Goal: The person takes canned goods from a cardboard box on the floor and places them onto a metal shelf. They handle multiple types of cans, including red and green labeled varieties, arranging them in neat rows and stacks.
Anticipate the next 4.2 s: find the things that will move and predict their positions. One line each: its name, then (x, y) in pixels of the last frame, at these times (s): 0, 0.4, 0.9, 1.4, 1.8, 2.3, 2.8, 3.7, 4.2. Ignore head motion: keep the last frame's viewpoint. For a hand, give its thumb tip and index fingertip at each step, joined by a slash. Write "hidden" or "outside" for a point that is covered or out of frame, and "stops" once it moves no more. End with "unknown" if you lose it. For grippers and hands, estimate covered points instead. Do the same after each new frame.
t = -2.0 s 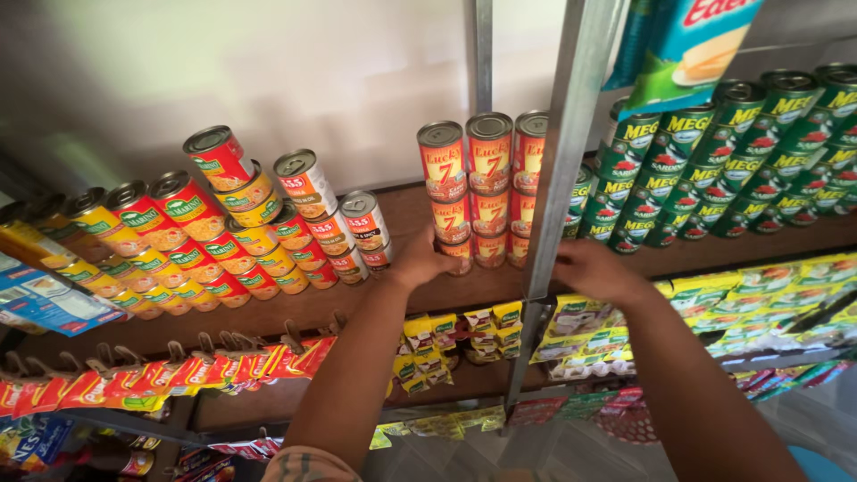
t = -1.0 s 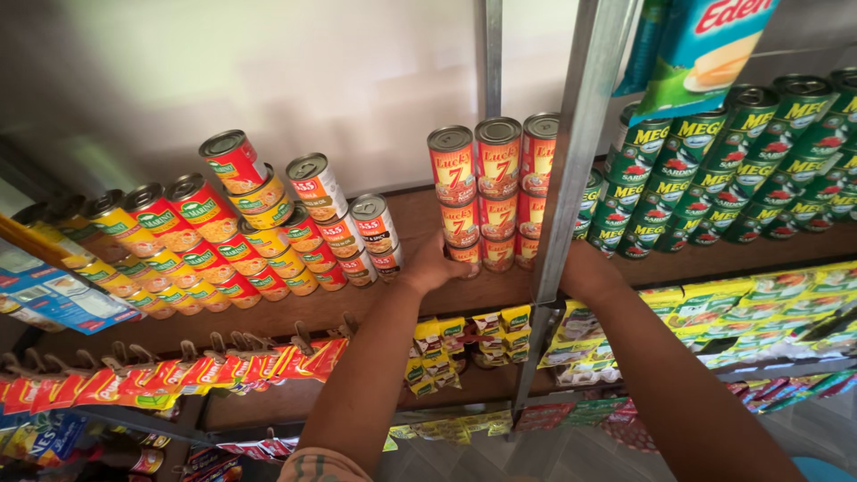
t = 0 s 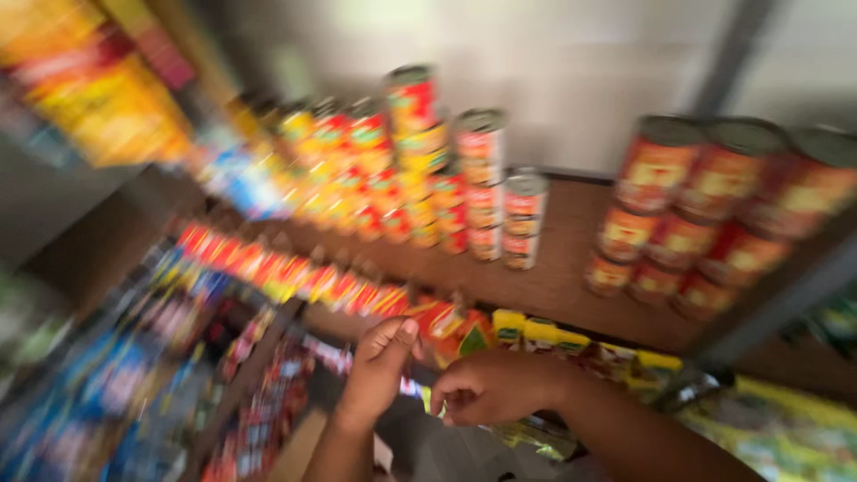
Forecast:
left hand: (410, 325)/(418, 350) outside outside outside outside outside outside outside outside
right hand: (449, 424)/(439, 415) outside outside outside outside outside outside outside outside

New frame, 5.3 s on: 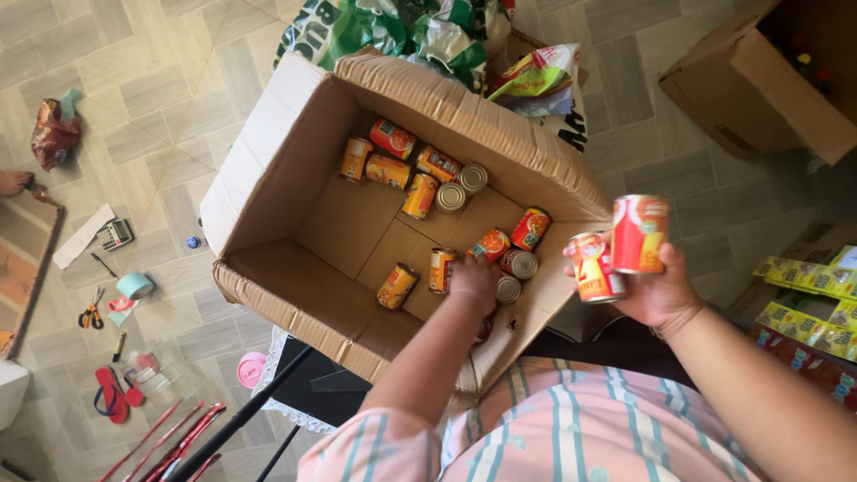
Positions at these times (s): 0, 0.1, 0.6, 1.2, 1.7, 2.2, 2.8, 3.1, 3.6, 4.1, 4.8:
red Lucky 7 can: (593, 266) (597, 265) (606, 270) (605, 288) (737, 400) hidden hidden hidden hidden hidden hidden
red Lucky 7 can: (639, 234) (643, 234) (656, 238) (655, 260) (836, 381) hidden hidden hidden hidden hidden hidden
red Lucky 7 can: (505, 288) (505, 288) (505, 288) (512, 294) (451, 279) (715, 281) outside outside hidden hidden hidden
orange labeled can: (442, 270) (442, 270) (429, 272) (420, 294) (420, 294) (420, 294) hidden hidden hidden hidden hidden
left hand: (488, 287)/(488, 272) (491, 288)/(495, 280) (431, 260)/(429, 237) (502, 295)/(506, 274) (434, 265)/(456, 237) (638, 220)/(710, 244) outside outside outside outside outside
right hand: (672, 245)/(599, 236) (673, 246)/(602, 234) (672, 247)/(599, 234) (662, 253)/(590, 242) (677, 281)/(602, 269) outside/(832, 286) outside outside outside outside outside

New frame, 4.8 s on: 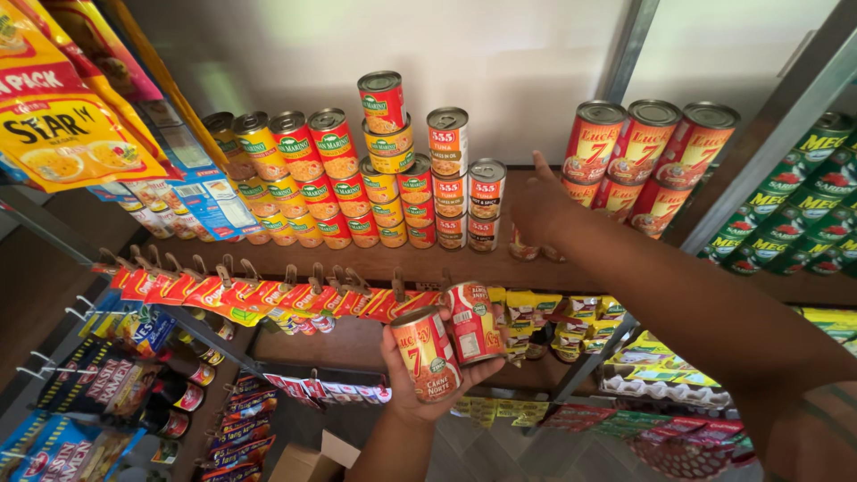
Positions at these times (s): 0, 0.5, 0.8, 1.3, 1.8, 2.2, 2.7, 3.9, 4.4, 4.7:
red Lucky 7 can: (473, 323) (474, 303) (470, 279) (491, 294) (498, 251) (522, 206) (523, 206) (529, 204) (528, 205) (538, 199)
red Lucky 7 can: (426, 353) (430, 339) (426, 326) (445, 329) (440, 323) (436, 331) (437, 338) stops
left hand: (379, 324)/(450, 307) (385, 315)/(452, 297) (375, 308)/(435, 285) (401, 301)/(466, 288) (402, 300)/(449, 281) (400, 309)/(447, 293) (399, 316)/(448, 298) stops
right hand: (533, 231)/(538, 229) (482, 340)/(444, 257) (471, 312)/(467, 272) (508, 309)/(471, 289) (515, 272)/(494, 229) (541, 199)/(518, 188) (534, 186)/(509, 180) (554, 187)/(522, 179) (550, 193)/(529, 184) (548, 199)/(529, 181)

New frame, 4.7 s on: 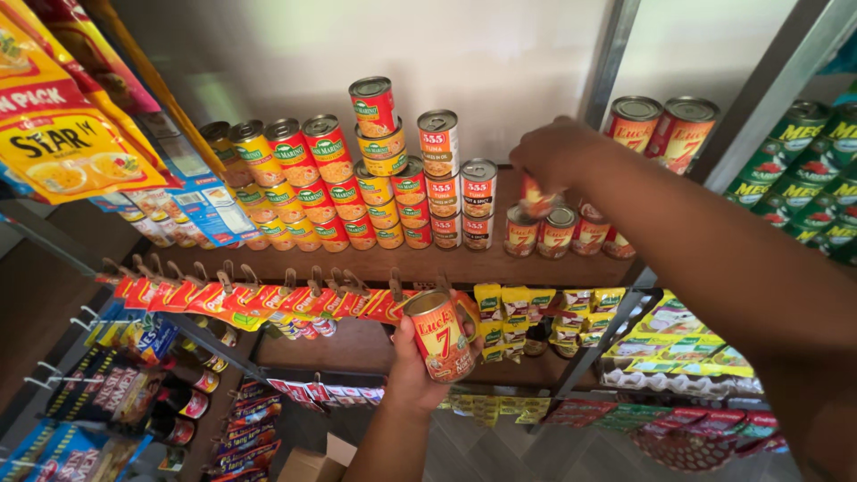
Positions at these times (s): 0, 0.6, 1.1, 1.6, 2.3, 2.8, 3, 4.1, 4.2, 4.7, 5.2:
red Lucky 7 can: (538, 194) (564, 196) (513, 202) (453, 240) (442, 235) stops
red Lucky 7 can: (439, 336) (437, 343) (442, 320) (403, 222) (411, 233) stops
red Lucky 7 can: (584, 131) (584, 131) (584, 131) (584, 131) (584, 131) (546, 138) (539, 139) (542, 134) (540, 125) outside (547, 131)
red Lucky 7 can: (564, 204) (564, 204) (564, 204) (564, 204) (564, 204) (564, 204) (567, 192) (580, 135) (583, 127) outside (598, 177)
left hand: (399, 315)/(452, 296) (397, 323)/(451, 304) (407, 316)/(450, 284) (421, 231)/(404, 209) (520, 184)/(523, 159) (550, 155)/(534, 146) (555, 172)/(541, 163) (558, 163)/(545, 154) (558, 149)/(545, 141) (577, 34)/(534, 16) (556, 167)/(547, 157)
right hand: (549, 194)/(530, 176) (583, 192)/(571, 174) (525, 223)/(515, 172) (444, 245)/(440, 211) (526, 215)/(528, 193) (559, 245)/(562, 226) (568, 252)/(569, 239) (563, 271)/(561, 266) (564, 273)/(561, 268) (565, 244)/(563, 227) (572, 231)/(558, 218)

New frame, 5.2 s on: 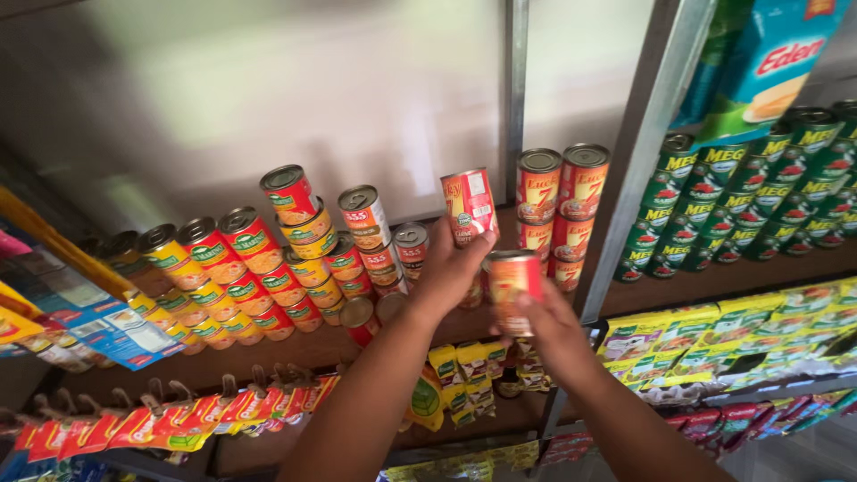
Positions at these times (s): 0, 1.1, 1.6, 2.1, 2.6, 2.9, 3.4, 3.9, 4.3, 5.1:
red Lucky 7 can: (470, 206) (490, 239) (493, 238) (494, 238) (482, 254) stops
red Lucky 7 can: (514, 291) (550, 305) (548, 306) (542, 307) (537, 311) (479, 318) (451, 262) stops
left hand: (490, 233)/(480, 223) (508, 277)/(479, 231) (513, 274)/(482, 239) (515, 272)/(483, 242) (485, 288)/(470, 261) (489, 344)/(476, 299) (453, 303)/(413, 252) (377, 326)/(358, 311) (382, 322)/(364, 306) (406, 329)/(388, 299)
right hand: (519, 296)/(504, 280) (552, 310)/(543, 287) (551, 312)/(542, 288) (543, 315)/(536, 288) (535, 329)/(533, 293) (481, 356)/(476, 298) (458, 267)/(446, 234) (469, 260)/(445, 236) (471, 259)/(439, 242) (466, 253)/(441, 247)

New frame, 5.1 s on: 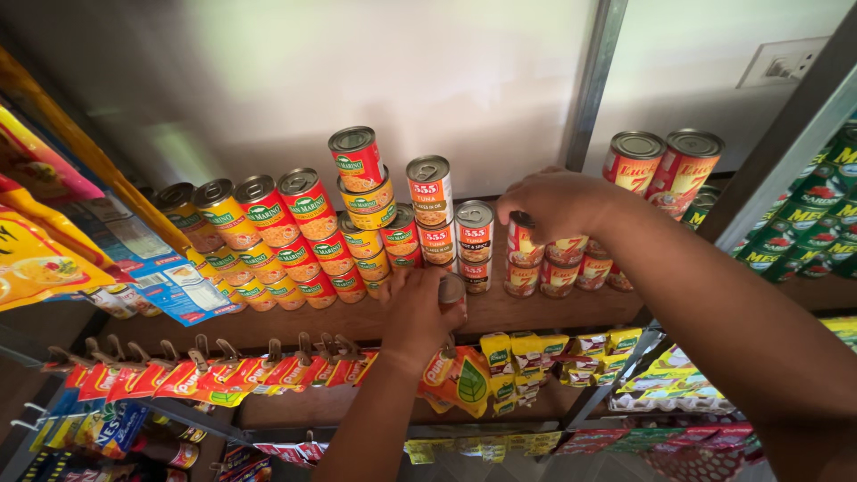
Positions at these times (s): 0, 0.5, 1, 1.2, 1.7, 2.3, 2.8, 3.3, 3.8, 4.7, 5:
red Lucky 7 can: (451, 296) (451, 296) (450, 296) (450, 294) (452, 284) (445, 288) (405, 290) hidden hidden (453, 284) (453, 284)
red Lucky 7 can: (525, 238) (526, 239) (524, 237) (524, 237) (526, 237) (523, 238) (521, 229) (428, 261) (416, 264) (486, 235) (517, 213)
left hand: (463, 310)/(446, 277) (463, 311)/(445, 276) (462, 311)/(446, 275) (467, 310)/(448, 271) (474, 300)/(442, 252) (466, 303)/(439, 260) (437, 298)/(410, 256) (452, 285)/(419, 246) (441, 290)/(407, 250) (502, 292)/(453, 229) (453, 282)/(406, 236)
right hand: (539, 236)/(511, 227) (539, 236)/(512, 228) (539, 239)/(510, 225) (540, 243)/(499, 216) (537, 249)/(522, 218) (542, 247)/(516, 214) (544, 246)/(518, 206) (471, 298)/(448, 202) (524, 260)/(522, 243) (479, 252)/(475, 195) (510, 226)/(517, 189)

